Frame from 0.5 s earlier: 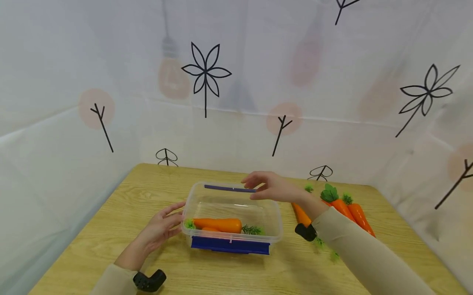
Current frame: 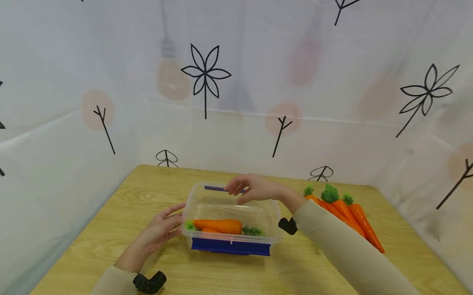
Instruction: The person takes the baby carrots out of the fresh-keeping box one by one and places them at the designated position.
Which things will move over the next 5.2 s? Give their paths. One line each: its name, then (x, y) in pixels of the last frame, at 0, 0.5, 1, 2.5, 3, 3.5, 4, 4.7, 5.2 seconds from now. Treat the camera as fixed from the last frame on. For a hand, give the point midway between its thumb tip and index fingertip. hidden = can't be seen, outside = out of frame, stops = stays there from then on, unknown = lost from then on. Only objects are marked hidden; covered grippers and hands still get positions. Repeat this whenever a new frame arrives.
orange toy carrot with dark green leaves: (221, 226) (221, 226) (221, 226) (237, 213) (253, 197) (279, 181) (305, 186) (330, 196) (346, 201)
right hand: (236, 198) (226, 208) (228, 226) (248, 215) (264, 203) (290, 188) (315, 192) (342, 201) (360, 205)

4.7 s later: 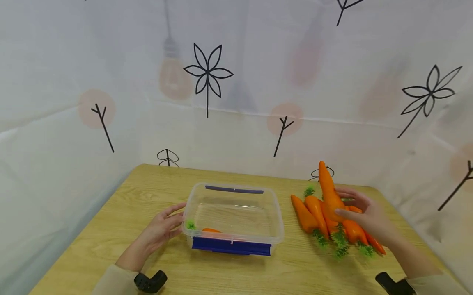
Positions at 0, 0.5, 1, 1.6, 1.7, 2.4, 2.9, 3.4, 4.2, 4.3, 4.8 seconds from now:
orange toy carrot with dark green leaves: (330, 195) (346, 200) (365, 203) (386, 210) (393, 212) (387, 229) (374, 226) stops
right hand: (342, 200) (360, 205) (377, 209) (396, 213) (402, 215) (397, 229) (383, 225) (386, 212) (358, 192) (353, 191) (325, 187)

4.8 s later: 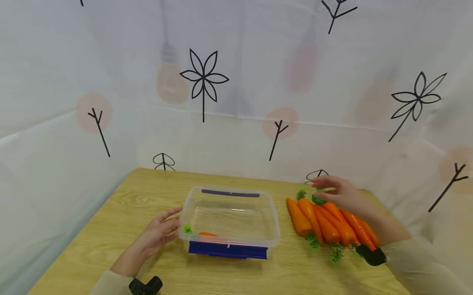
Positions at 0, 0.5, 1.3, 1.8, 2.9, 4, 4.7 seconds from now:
orange toy carrot with light green leaves: (214, 237) (214, 237) (214, 237) (214, 237) (217, 234) (228, 198) (256, 198)
right hand: (320, 189) (293, 186) (248, 192) (227, 203) (215, 234) (228, 189) (262, 184)

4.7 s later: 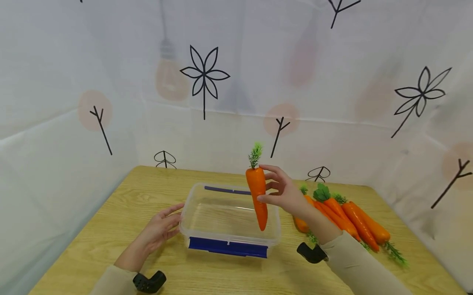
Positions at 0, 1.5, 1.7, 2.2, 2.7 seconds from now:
orange toy carrot with light green leaves: (258, 196) (338, 214) (346, 216) (371, 220) (387, 218)
right hand: (265, 182) (347, 201) (355, 203) (375, 207) (389, 207)

